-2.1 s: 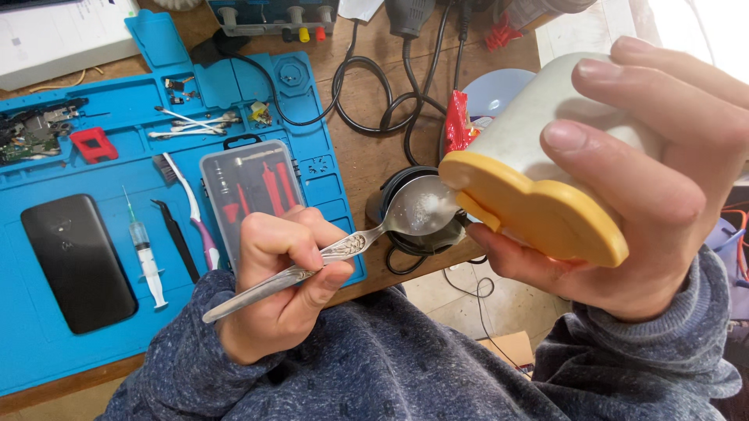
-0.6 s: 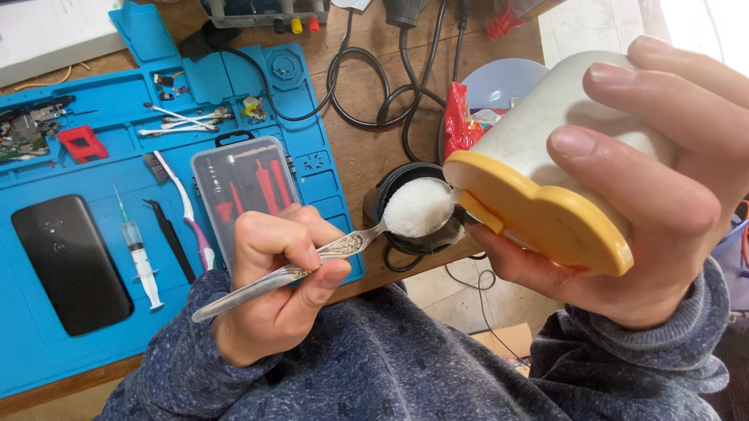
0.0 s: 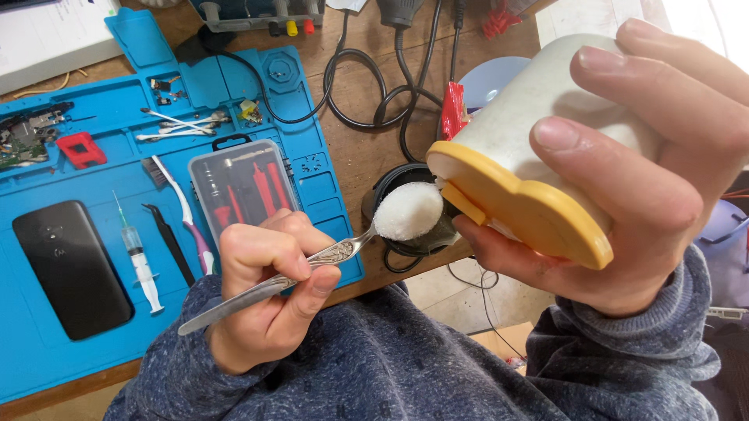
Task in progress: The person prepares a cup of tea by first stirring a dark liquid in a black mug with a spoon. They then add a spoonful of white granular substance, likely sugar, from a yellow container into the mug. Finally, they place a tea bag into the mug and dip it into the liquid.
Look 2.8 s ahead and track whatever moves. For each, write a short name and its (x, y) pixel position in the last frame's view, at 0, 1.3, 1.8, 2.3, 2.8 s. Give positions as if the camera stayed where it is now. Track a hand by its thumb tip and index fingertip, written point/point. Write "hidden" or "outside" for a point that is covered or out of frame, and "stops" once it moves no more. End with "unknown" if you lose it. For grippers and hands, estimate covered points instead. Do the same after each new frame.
metal spoon: (331, 254) (346, 259) (329, 250) stops
sugar container with yellow lid: (548, 152) (568, 160) (534, 165) (533, 174) (526, 175)
left hand: (329, 276)/(297, 270) (347, 284)/(318, 300) (337, 272)/(309, 285) (336, 270)/(315, 286) (344, 271)/(328, 291)
right hand: (478, 232)/(564, 146) (494, 245)/(629, 148) (486, 245)/(554, 188) (484, 258)/(551, 197) (472, 242)/(541, 207)

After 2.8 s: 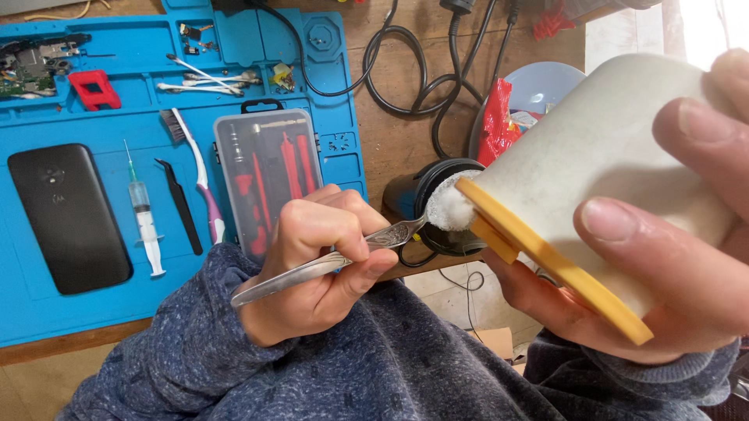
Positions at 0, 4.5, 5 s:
sugar container with yellow lid: (599, 187) (588, 197) (631, 196)
left hand: (389, 262)/(361, 280) (382, 260)/(347, 279) (378, 254)/(339, 274)
right hand: (518, 248)/(620, 224) (553, 240)/(580, 232) (595, 199)/(527, 225)

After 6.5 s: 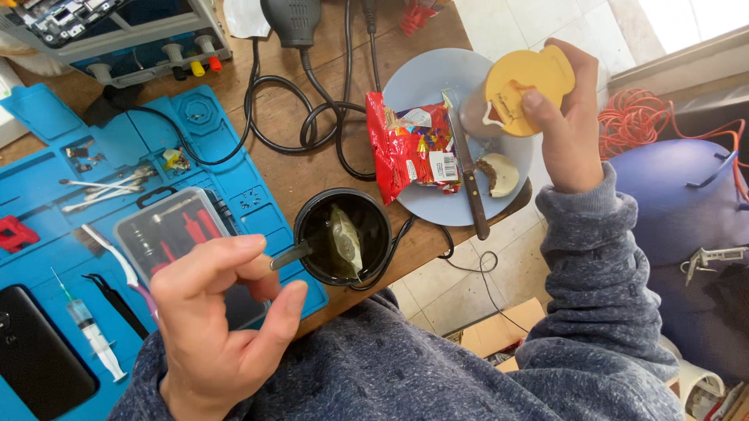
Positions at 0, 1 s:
sugar container with yellow lid: (515, 96) (502, 112)
left hand: (300, 293)/(260, 249) (5, 184)/outside
right hand: (531, 101)/(552, 56) (531, 137)/(544, 94)

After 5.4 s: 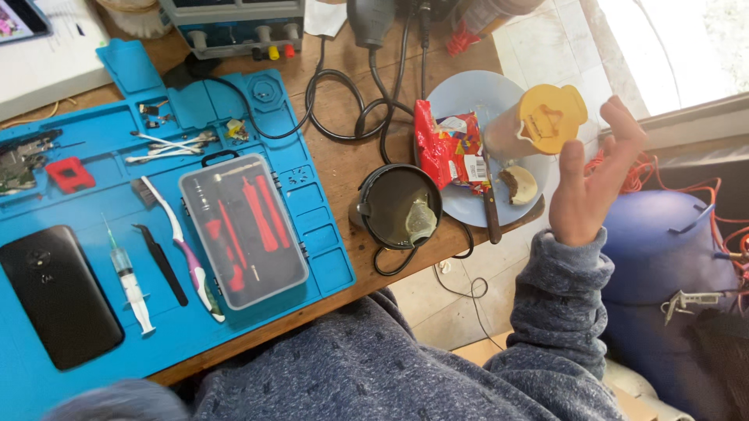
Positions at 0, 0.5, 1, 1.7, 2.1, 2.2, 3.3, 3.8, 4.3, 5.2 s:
metal spoon: (363, 210) (363, 210) (363, 210) (363, 210) (363, 210) (363, 210) (363, 210) (363, 209) (362, 207) (416, 184)
right hand: (576, 144)/(608, 114) (523, 148)/(565, 115) (521, 145)/(541, 138) (534, 145)/(531, 143) (539, 142)/(529, 141) (538, 142)/(528, 141) (466, 243)/(444, 163) (377, 200)/(363, 178) (355, 214)/(370, 196) (419, 189)/(414, 178)

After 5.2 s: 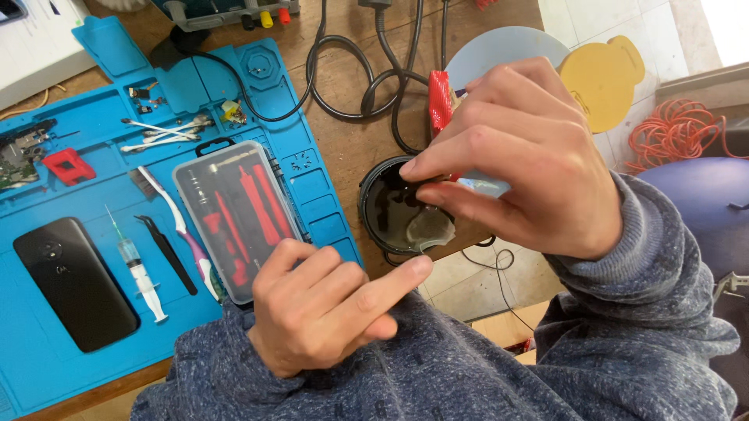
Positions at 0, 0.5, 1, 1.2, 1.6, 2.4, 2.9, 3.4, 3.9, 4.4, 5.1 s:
metal spoon: (417, 186) (449, 168) (449, 168) (449, 168) (449, 168) (449, 168) (449, 168) (449, 168) (438, 167) (422, 203) (417, 190)
tea bag with string and yellow tag: (429, 227) (429, 227) (429, 227) (429, 227) (429, 227) (432, 225) (431, 227) (429, 239) (408, 235) (399, 226) (400, 223)
left hand: (398, 336)/(424, 267) (384, 346)/(372, 308) (319, 337)/(346, 273) (334, 382)/(282, 272) (335, 355)/(355, 300) (364, 305)/(386, 298) (389, 277)/(423, 279) (389, 323)/(416, 302) (371, 314)/(385, 307) (354, 295)/(365, 291) (355, 283)/(365, 282)
right hand: (420, 192)/(414, 178) (478, 193)/(487, 135) (405, 269)/(438, 256) (401, 273)/(415, 270) (420, 259)/(449, 267) (417, 269)/(449, 274) (395, 323)/(411, 323) (463, 339)/(448, 316) (437, 172)/(442, 165) (439, 213)/(434, 205) (442, 210)/(434, 201)

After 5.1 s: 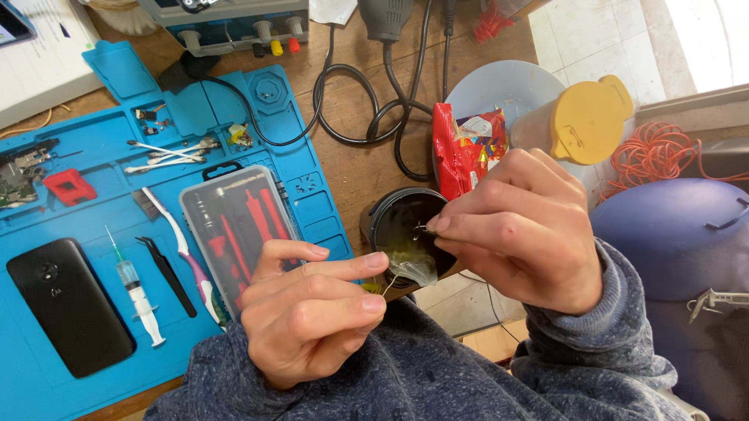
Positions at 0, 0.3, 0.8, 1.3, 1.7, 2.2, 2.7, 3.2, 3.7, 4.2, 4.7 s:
metal spoon: (426, 228) (422, 241) (426, 234) (433, 248) (434, 244) (438, 250) (434, 256) (438, 246) (438, 242) (440, 249) (440, 252)
tea bag with string and yellow tag: (412, 263) (412, 259) (404, 254) (406, 238) (409, 241) (410, 243) (407, 242) (407, 238) stops
right hand: (448, 245)/(440, 236) (444, 252)/(433, 241) (447, 249)/(441, 239) (449, 263)/(448, 255) (449, 259)/(450, 250) (450, 259)/(451, 252) (446, 260)/(447, 251) (446, 255)/(452, 246) (446, 252)/(453, 245) (448, 259)/(458, 254) (447, 259)/(459, 257)

